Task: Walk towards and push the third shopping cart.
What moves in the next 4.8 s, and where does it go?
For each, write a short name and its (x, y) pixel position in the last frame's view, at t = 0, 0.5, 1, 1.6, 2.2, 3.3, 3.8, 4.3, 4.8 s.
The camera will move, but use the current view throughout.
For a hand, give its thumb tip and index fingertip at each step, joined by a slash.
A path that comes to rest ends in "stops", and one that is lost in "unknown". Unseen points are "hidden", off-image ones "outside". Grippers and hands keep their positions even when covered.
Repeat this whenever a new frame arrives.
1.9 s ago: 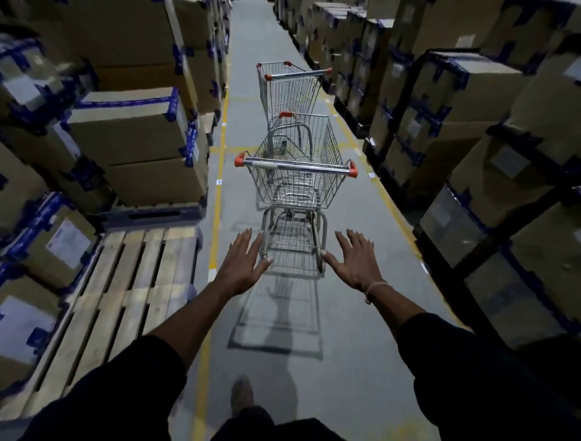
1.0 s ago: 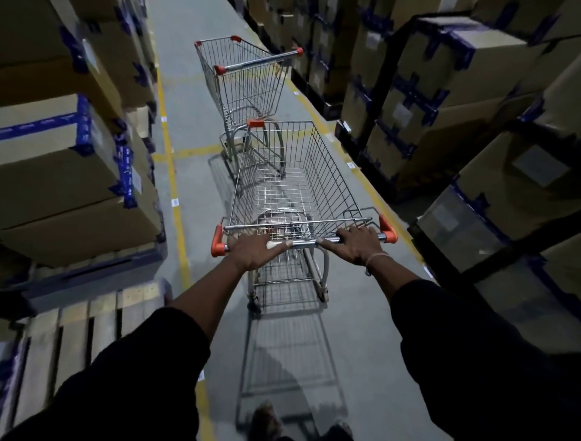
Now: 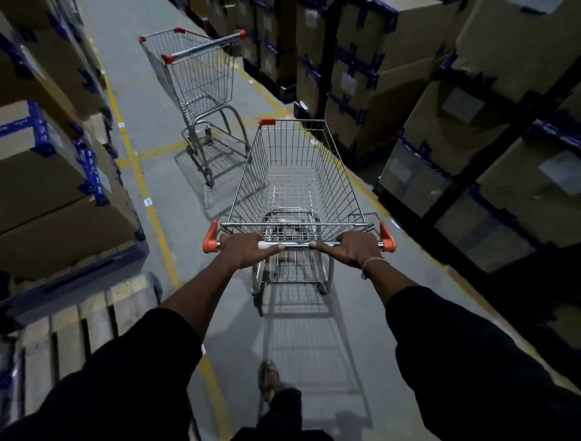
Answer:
wire shopping cart with one red front corner: (294, 198) (348, 230) (425, 264) (532, 359) outside outside hidden hidden hidden
left hand: (286, 246)/(260, 253) (347, 309)/(308, 303) (411, 335)/(365, 312) (482, 404)/(433, 356) outside outside unknown
right hand: (311, 245)/(345, 257) (377, 316)/(412, 335) (436, 356)/(474, 399) outside outside unknown

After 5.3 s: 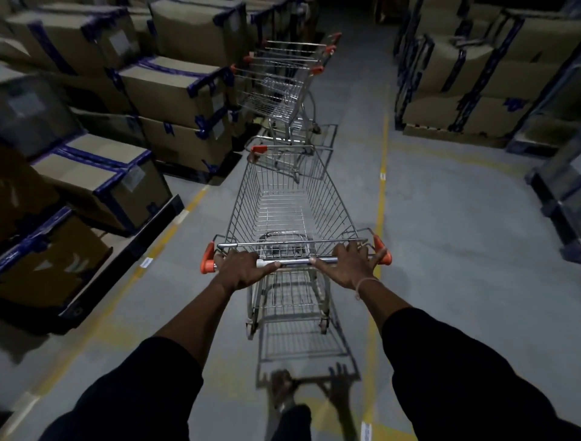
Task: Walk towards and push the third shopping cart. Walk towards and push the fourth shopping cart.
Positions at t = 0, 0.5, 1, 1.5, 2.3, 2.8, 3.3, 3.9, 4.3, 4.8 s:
wire shopping cart with one red front corner: (289, 218) (289, 172) (279, 140) (269, 123) (260, 110) (262, 108) (262, 108) (265, 111) (265, 111) hidden
left hand: (280, 262)/(253, 273) (291, 178)/(272, 196) (296, 129)/(278, 146) (293, 104)/(281, 121) (293, 86)/(289, 99) (302, 78)/(294, 99) (307, 78)/(296, 93) (311, 105)/(292, 109) (310, 143)/(287, 153) (313, 212)/(293, 235)
right hand: (308, 258)/(331, 258) (311, 171)/(328, 181) (311, 123)/(321, 135) (307, 99)/(312, 105) (304, 79)/(305, 84) (310, 75)/(307, 82) (313, 76)/(309, 82) (300, 86)/(291, 81) (292, 119)/(273, 115) (278, 174)/(245, 180)

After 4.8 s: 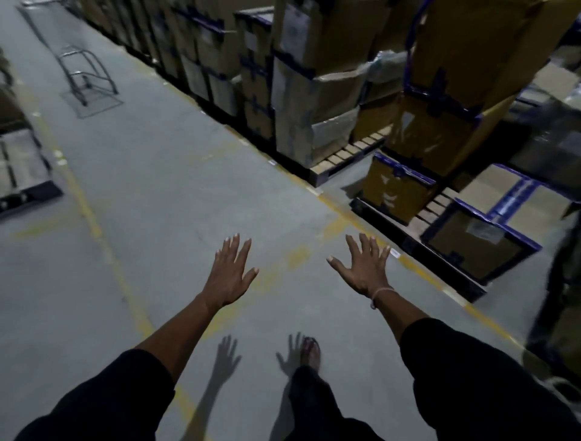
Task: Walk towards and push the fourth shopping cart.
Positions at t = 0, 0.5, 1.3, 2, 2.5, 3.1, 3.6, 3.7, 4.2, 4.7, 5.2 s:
left hand: (257, 268)/(248, 242) (209, 181)/(193, 168) (125, 121)/(112, 110) (87, 75)/(76, 68) (70, 64)/(59, 58) (45, 33)/(40, 33) (40, 13)/(34, 13) (39, 13)/(32, 13) (32, 12)/(26, 7) outside outside/(36, 4)
right hand: (330, 257)/(348, 236) (265, 164)/(275, 151) (164, 106)/(176, 100) (120, 66)/(128, 60) (94, 53)/(102, 49) (70, 34)/(81, 34) (58, 11)/(65, 11) (55, 10)/(62, 9) (45, 6)/(52, 4) outside outside/(62, 3)

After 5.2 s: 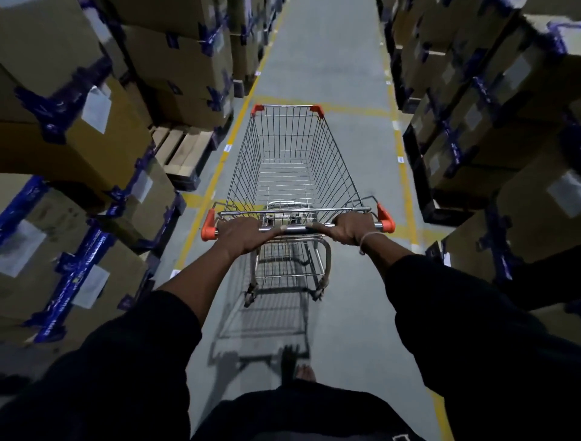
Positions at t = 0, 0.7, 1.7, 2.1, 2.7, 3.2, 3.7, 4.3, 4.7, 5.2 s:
wire shopping cart with two red front corners: (289, 186) (302, 207) (356, 311) (381, 401) outside outside outside hidden hidden hidden
left hand: (284, 227)/(252, 241) (258, 271)/(223, 269) outside/(180, 395) outside outside outside outside unknown
right hand: (309, 224)/(341, 240) (284, 273)/(323, 290) outside outside outside outside outside unknown

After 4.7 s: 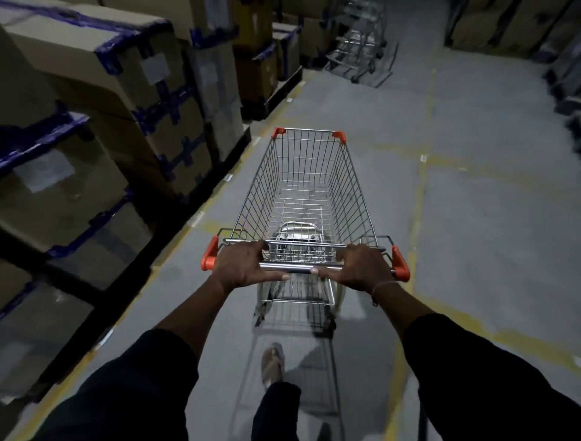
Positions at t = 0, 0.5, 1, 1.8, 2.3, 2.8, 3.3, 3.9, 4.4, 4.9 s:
wire shopping cart with two red front corners: (304, 211) (340, 171) (364, 138) (374, 102) (376, 82) (376, 64) (373, 51) (363, 38) (347, 36) (335, 33)
left hand: (291, 274)/(271, 246) (329, 181)/(315, 169) (369, 126)/(352, 121) (389, 69)/(372, 70) (393, 46)/(381, 48) (397, 29)/(386, 30) (398, 13)/(386, 18) outside/(383, 7) outside/(382, 0) outside
right hand: (313, 270)/(346, 269) (348, 182)/(376, 190) (385, 125)/(406, 135) (402, 67)/(419, 74) (406, 37)/(420, 48) (411, 18)/(423, 27) (409, 2)/(418, 14) outside outside outside

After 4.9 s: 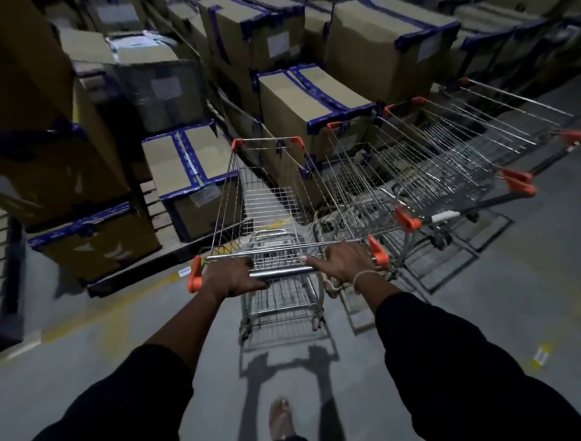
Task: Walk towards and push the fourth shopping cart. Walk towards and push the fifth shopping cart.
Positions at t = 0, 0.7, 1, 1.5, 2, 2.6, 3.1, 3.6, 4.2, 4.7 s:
wire shopping cart with two red front corners: (276, 220) (278, 208) (277, 210) (280, 212) (281, 220) (281, 220) hidden hidden hidden hidden
left hand: (272, 283)/(253, 268) (308, 257)/(283, 245) (306, 261)/(290, 257) (330, 276)/(293, 247) (291, 347)/(251, 319) outside unknown
right hand: (303, 258)/(337, 267) (336, 227)/(363, 237) (346, 231)/(374, 242) (349, 228)/(355, 225) (311, 280)/(303, 249) outside unknown

